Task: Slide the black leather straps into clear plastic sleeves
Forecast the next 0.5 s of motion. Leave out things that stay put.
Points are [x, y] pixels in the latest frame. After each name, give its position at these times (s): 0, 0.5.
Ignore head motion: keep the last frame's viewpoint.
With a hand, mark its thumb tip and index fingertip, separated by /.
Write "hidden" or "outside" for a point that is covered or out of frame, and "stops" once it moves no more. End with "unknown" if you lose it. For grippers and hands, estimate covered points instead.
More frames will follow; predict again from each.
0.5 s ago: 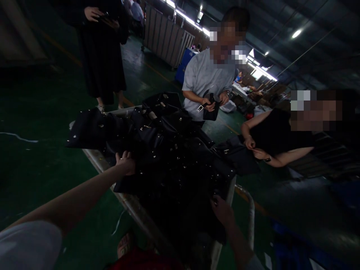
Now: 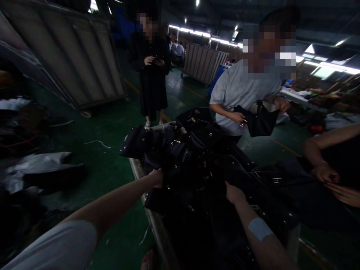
right hand: [227, 192]/[224, 183] [219, 204]/[221, 200]

